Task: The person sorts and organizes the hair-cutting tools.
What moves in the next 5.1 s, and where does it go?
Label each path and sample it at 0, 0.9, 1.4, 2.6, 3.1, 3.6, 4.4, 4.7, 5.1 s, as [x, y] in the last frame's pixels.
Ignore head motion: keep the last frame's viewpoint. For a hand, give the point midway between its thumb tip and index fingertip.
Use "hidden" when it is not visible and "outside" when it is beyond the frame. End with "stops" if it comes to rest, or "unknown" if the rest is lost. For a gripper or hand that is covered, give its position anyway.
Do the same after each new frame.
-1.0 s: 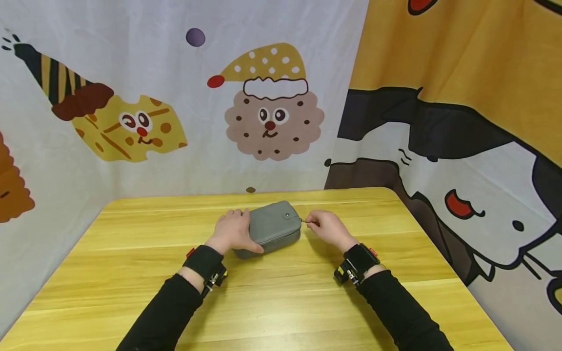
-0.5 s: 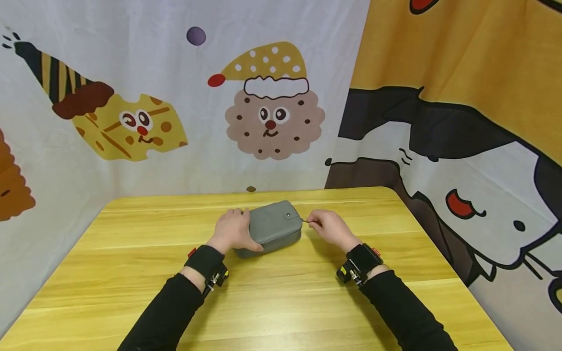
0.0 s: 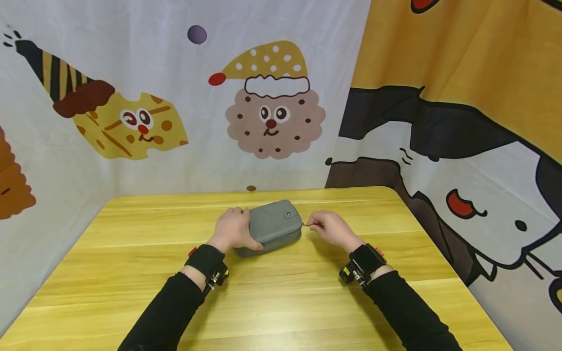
right hand: [311, 227] [306, 235] [302, 237] [285, 244] [278, 248] [275, 250] [272, 252] [274, 246] [273, 230]

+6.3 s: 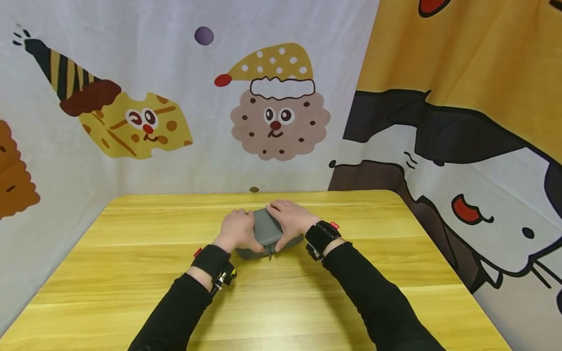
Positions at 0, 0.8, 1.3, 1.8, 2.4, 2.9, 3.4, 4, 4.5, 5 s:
left hand: [259, 231] [259, 232] [261, 228] [254, 224] [257, 247] [264, 249] [263, 248] [261, 240] stops

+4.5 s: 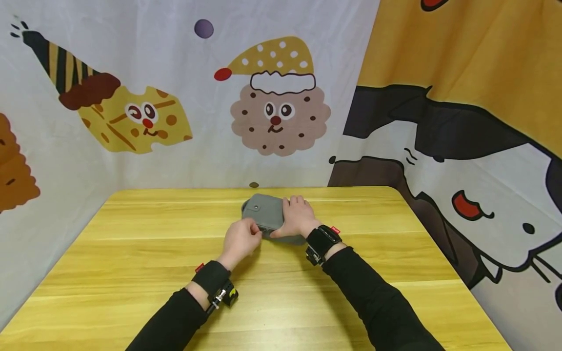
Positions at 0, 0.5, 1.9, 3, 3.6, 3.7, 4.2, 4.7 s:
left hand: [259, 235] [257, 234] [237, 228] [232, 218] [235, 215] stops

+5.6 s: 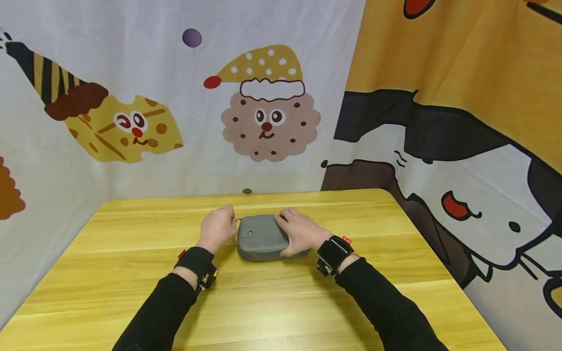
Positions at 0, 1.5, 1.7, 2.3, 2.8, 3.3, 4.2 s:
left hand: [234, 222] [242, 215] [243, 214] [247, 213] [240, 215] [236, 218] [224, 227]

